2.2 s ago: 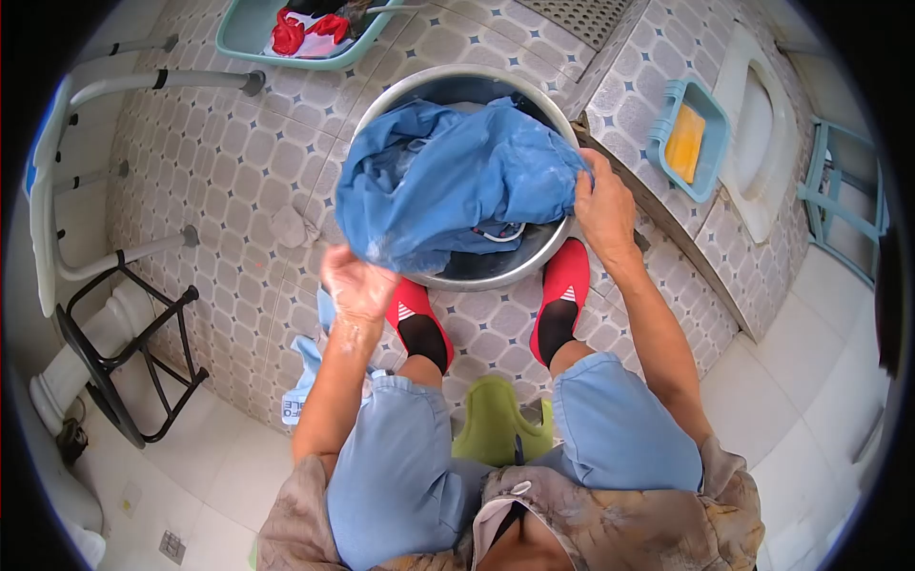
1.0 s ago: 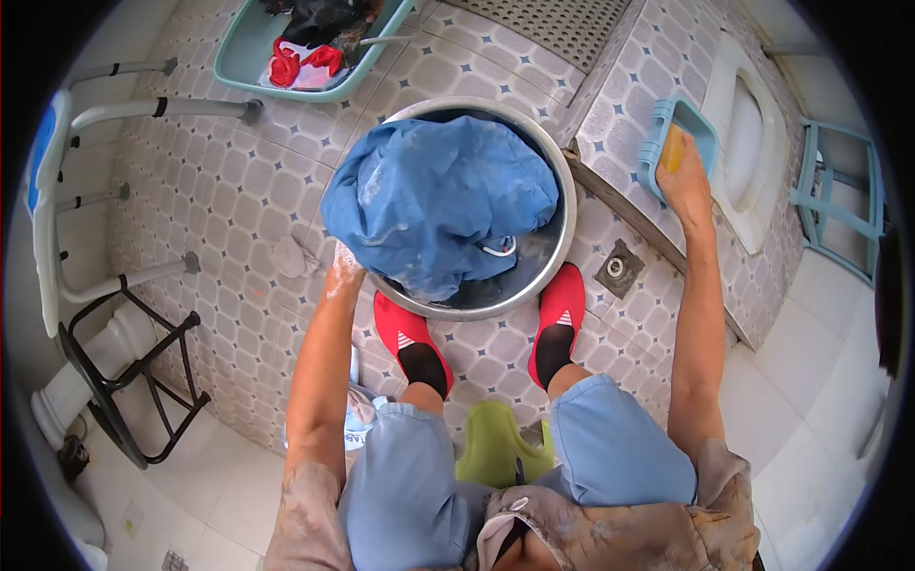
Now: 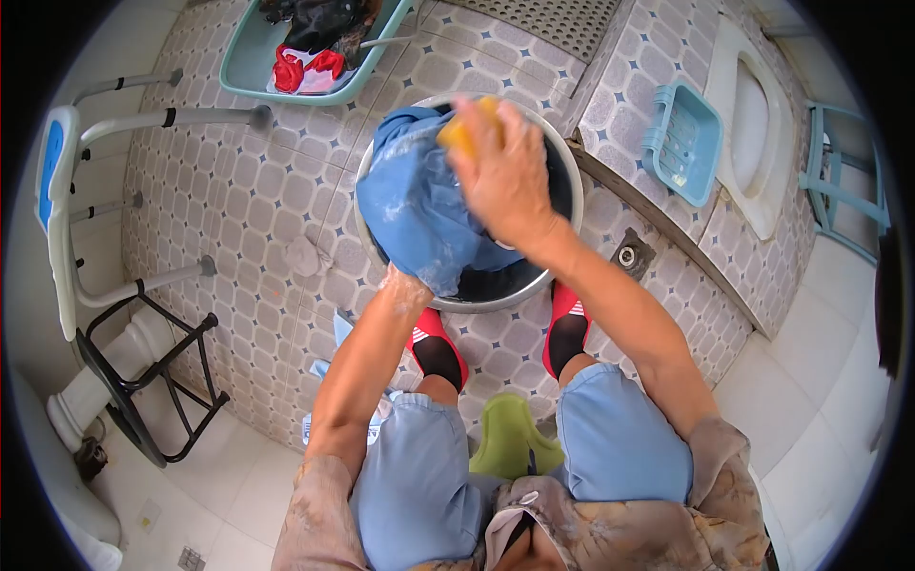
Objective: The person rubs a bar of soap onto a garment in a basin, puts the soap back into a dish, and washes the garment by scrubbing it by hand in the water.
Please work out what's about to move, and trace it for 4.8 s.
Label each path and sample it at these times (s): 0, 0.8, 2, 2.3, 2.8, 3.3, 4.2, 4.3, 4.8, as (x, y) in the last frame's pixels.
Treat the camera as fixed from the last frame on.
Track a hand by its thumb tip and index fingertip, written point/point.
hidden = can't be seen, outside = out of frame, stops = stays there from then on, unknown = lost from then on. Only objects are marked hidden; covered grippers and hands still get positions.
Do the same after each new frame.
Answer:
blue garment: (426, 203) (440, 209) (519, 268) (478, 240) (448, 253) (469, 228) (466, 222) (461, 222) (465, 240)
yellow bar of soap: (466, 128) (510, 211) (626, 103) (503, 127) (425, 208) (503, 220) (468, 283) (466, 290) (460, 316)
left hand: (425, 171)/(449, 147) (461, 242)/(465, 192) (497, 306)/(505, 261) (496, 281)/(496, 237) (464, 259)/(460, 214) (469, 286)/(480, 253) (443, 186)/(427, 173) (441, 164)/(432, 159) (462, 199)/(454, 187)
right hand: (453, 161)/(457, 105) (487, 198)/(490, 156) (583, 99)/(590, 75) (450, 122)/(439, 100) (406, 220)/(411, 176) (454, 223)/(462, 182) (466, 299)/(439, 258) (471, 311)/(437, 266) (469, 333)/(433, 288)

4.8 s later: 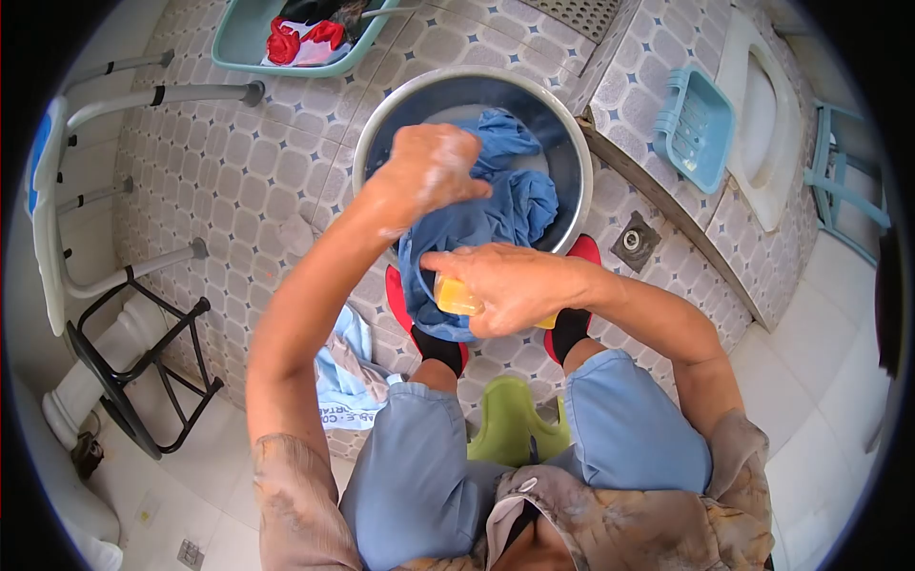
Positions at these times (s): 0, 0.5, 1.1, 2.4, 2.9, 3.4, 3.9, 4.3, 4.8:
blue garment: (472, 217) (449, 168) (447, 176) (476, 194) (487, 173) (432, 159) (473, 163) (442, 203) (462, 202)
yellow bar of soap: (465, 297) (481, 274) (442, 319) (520, 138) (566, 94) (416, 265) (419, 187) (512, 129) (487, 200)
left hand: (468, 174)/(460, 162) (395, 78)/(424, 77) (389, 128)/(433, 111) (460, 160)/(504, 175) (475, 173)/(479, 183) (364, 103)/(428, 66) (394, 110)/(437, 86) (337, 138)/(416, 95) (432, 150)/(465, 103)
right hand: (476, 316)/(437, 268) (495, 305)/(441, 231) (464, 337)/(408, 275) (484, 100)/(477, 109) (553, 87)/(525, 32) (436, 279)/(374, 236) (365, 204)/(325, 169) (465, 77)/(473, 52) (501, 107)/(472, 113)

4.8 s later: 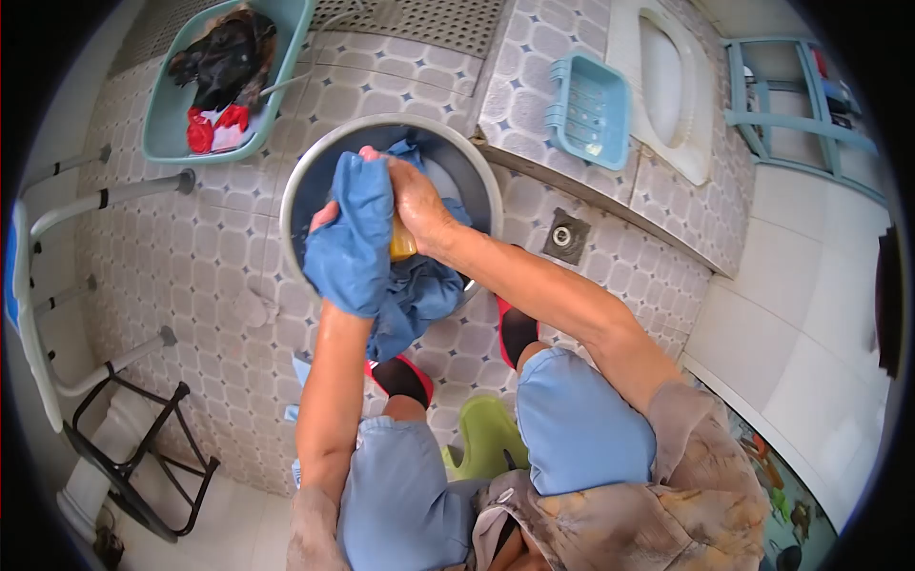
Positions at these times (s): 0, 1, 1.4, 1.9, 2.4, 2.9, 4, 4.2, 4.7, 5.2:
blue garment: (372, 250) (382, 248) (378, 225) (394, 282) (398, 269) (392, 225) (380, 274) (374, 279) (378, 276) (369, 257)
yellow bar of soap: (402, 240) (592, 119) stops
left hand: (336, 210)/(354, 160) (312, 155)/(366, 142) (314, 197)/(332, 197) (348, 209)/(364, 202) (355, 200)/(374, 199) (352, 201)/(372, 210) (343, 189)/(327, 212) (362, 202)/(357, 229) (368, 219)/(369, 240) (309, 210)/(317, 220)
right hand: (390, 152)/(369, 164) (392, 132)/(399, 136) (312, 284)/(331, 270) (328, 231)/(343, 229) (356, 201)/(369, 197) (339, 255)/(349, 246) (370, 207)/(379, 209) (369, 222)/(386, 211) (379, 222)/(397, 224) (415, 150)/(424, 163)

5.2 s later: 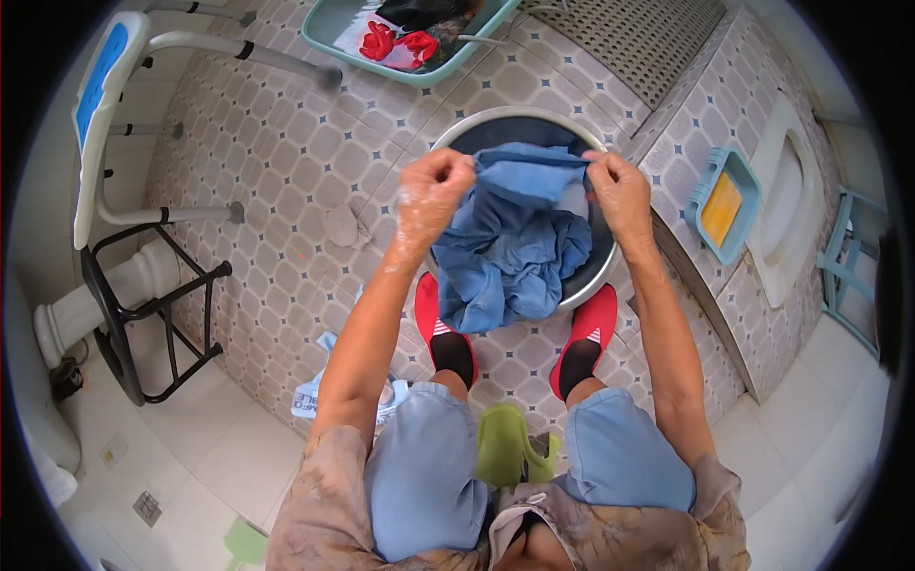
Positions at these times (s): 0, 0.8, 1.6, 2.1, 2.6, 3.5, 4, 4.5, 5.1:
blue garment: (508, 236) (515, 259) (511, 268) (504, 288) (511, 271) (511, 271) (521, 255) (514, 240) (520, 219)
left hand: (476, 165)/(477, 178) (510, 161)/(527, 162) (507, 162)/(518, 171) (516, 164)/(531, 170) (520, 168)/(532, 166) (491, 166)/(505, 172) (511, 165)/(523, 172) (466, 120)/(487, 128) (495, 183)/(491, 179)
right hand: (589, 165)/(590, 180) (487, 156)/(497, 156) (489, 169)/(500, 160) (481, 189)/(492, 185) (503, 165)/(512, 164) (479, 195)/(483, 189) (507, 174)/(513, 171) (536, 136)/(521, 158) (621, 105)/(618, 82)

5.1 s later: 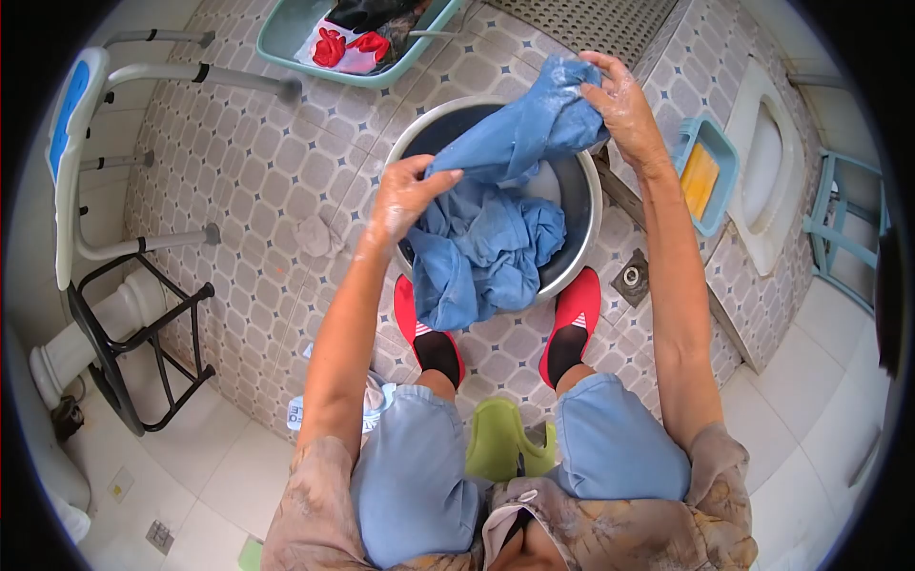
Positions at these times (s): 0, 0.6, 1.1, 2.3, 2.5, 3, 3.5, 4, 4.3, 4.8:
blue garment: (486, 211) (488, 261) (492, 255) (504, 222) (491, 254) (505, 227) (487, 225) (487, 220) (493, 264) (487, 247)
left hand: (457, 177)/(454, 173) (450, 152)/(464, 160) (462, 151)/(476, 150) (443, 161)/(457, 167) (474, 168)/(480, 164) (470, 166)/(486, 172) (437, 135)/(461, 128) (451, 163)/(454, 151) (456, 189)/(471, 181) (460, 165)/(478, 165)
right hand: (579, 83)/(575, 60) (440, 169)/(455, 172) (456, 138)/(471, 158) (422, 224)/(436, 214) (455, 166)/(466, 163) (437, 214)/(447, 209) (500, 163)/(504, 133) (527, 147)/(519, 119) (439, 188)/(457, 175) (480, 145)/(486, 147)

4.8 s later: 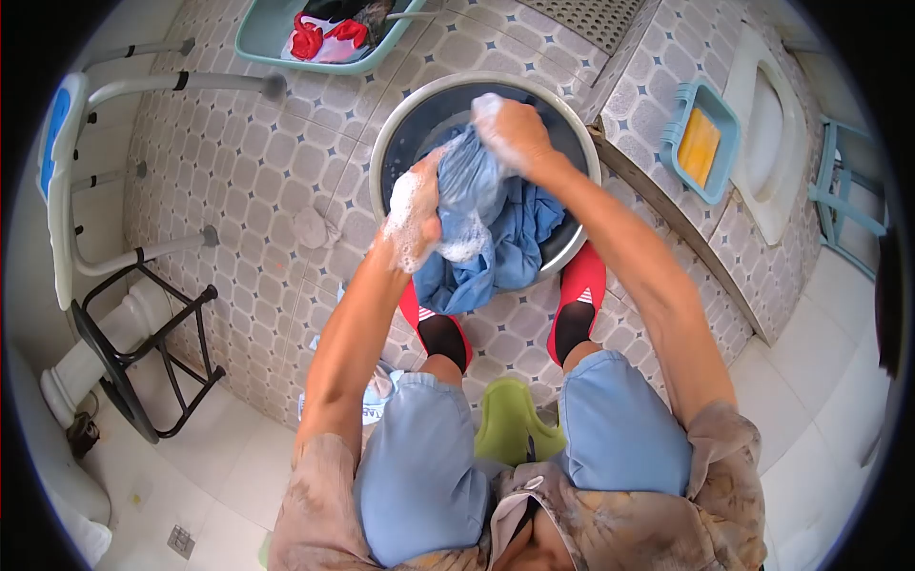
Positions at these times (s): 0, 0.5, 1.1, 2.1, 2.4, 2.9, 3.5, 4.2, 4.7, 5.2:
blue garment: (483, 226) (491, 244) (504, 203) (490, 231) (485, 240) (481, 202) (478, 189) (472, 195) (506, 191) (490, 215)
left hand: (448, 144)/(467, 142) (457, 178)/(475, 153) (463, 164)/(473, 159) (460, 153)/(484, 145) (457, 148)/(481, 151) (467, 146)/(457, 100) (429, 167)/(419, 155) (403, 141)/(414, 139) (447, 158)/(463, 151) (461, 160)/(478, 153)
right hand: (468, 122)/(476, 123) (440, 176)/(443, 163) (428, 200)/(434, 173) (454, 148)/(461, 141) (452, 155)/(456, 145) (484, 131)/(482, 108) (533, 92)/(520, 89) (480, 139)/(482, 113) (422, 190)/(430, 177) (441, 159)/(456, 148)

